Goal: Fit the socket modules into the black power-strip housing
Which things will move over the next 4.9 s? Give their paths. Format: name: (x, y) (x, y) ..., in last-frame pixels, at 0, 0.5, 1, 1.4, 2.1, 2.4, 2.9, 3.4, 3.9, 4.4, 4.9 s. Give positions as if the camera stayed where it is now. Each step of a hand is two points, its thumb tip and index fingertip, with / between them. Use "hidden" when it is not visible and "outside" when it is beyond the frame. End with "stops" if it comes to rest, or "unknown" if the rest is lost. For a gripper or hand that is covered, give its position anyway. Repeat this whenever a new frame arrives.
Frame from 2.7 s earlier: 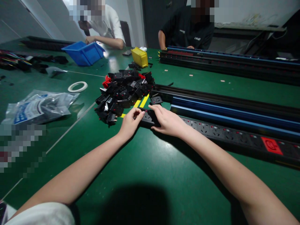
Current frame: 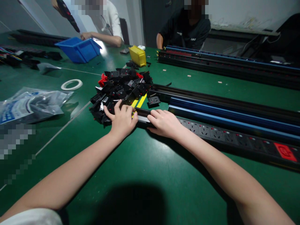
black socket module: hidden hidden hidden (124, 107) (128, 108) (128, 108) (129, 110) (128, 112) (132, 113) (133, 113) (137, 114)
left hand: (136, 114)/(136, 113) (136, 114)/(135, 113) (137, 113)/(135, 113) (127, 109)/(125, 104) (131, 109)/(127, 104) (129, 105)/(129, 102) (127, 103)/(130, 100) (127, 105)/(130, 107) (130, 106)/(135, 106) (132, 107)/(134, 103) (137, 111)/(137, 103)
right hand: (150, 127)/(150, 121) (149, 127)/(150, 122) (149, 126)/(151, 123) (149, 127)/(151, 123) (149, 127)/(151, 123) (149, 127)/(151, 123) (150, 127)/(151, 123) (149, 127)/(151, 123) (149, 126)/(149, 113) (149, 127)/(153, 114) (149, 127)/(153, 114)

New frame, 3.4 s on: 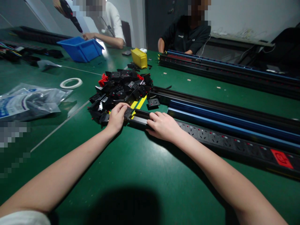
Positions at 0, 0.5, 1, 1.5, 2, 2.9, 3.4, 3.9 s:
black socket module: (127, 113) (132, 114) (132, 115) (136, 115) (135, 115) (145, 118) (146, 118) hidden
left hand: (127, 106)/(129, 108) (130, 107)/(134, 107) (132, 108)/(133, 104) (136, 112)/(137, 105) (139, 115)/(130, 114) (138, 111)/(139, 114) (133, 108)/(135, 111) (132, 108)/(134, 110)
right hand: (148, 129)/(150, 125) (148, 128)/(148, 115) (148, 129)/(152, 116) (148, 129)/(152, 116) (148, 129)/(152, 117) (150, 129)/(142, 114) (148, 129)/(140, 113) (148, 128)/(141, 121)

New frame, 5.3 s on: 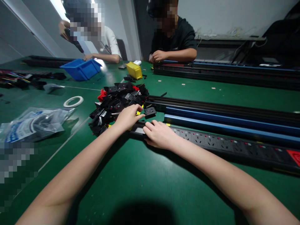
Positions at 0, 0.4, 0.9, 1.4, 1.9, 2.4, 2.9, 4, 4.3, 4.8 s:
long black power-strip housing: (223, 146) (222, 147) (222, 147) (223, 147) (215, 144) (212, 144) (210, 144) (207, 143) (203, 144) (207, 144)
black socket module: (150, 112) (150, 112) (150, 111) (131, 109) (120, 120) (125, 119) (127, 121) (126, 125) stops
left hand: (145, 115)/(143, 112) (148, 117)/(144, 108) (149, 116)/(146, 110) (138, 108)/(132, 105) (116, 115)/(118, 117) (126, 116)/(124, 114) (127, 116)/(127, 111) (125, 118)/(128, 117) stops

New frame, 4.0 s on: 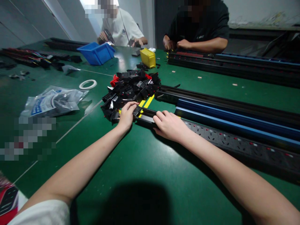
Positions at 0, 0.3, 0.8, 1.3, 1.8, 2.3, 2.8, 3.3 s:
black socket module: (136, 111) (136, 111) (136, 111) (138, 112) (141, 113) (144, 113) (152, 117) (152, 118)
left hand: (136, 105)/(139, 105) (136, 105)/(139, 105) (136, 105)/(139, 104) (136, 105)/(140, 104) (142, 106)/(142, 104) (147, 112)/(145, 107) (149, 113)/(146, 116) (146, 110)/(147, 115)
right hand: (156, 127)/(156, 122) (155, 127)/(156, 122) (156, 127)/(157, 122) (156, 127)/(156, 122) (156, 126)/(156, 122) (156, 126)/(156, 117) (156, 126)/(156, 112) (157, 128)/(149, 112)

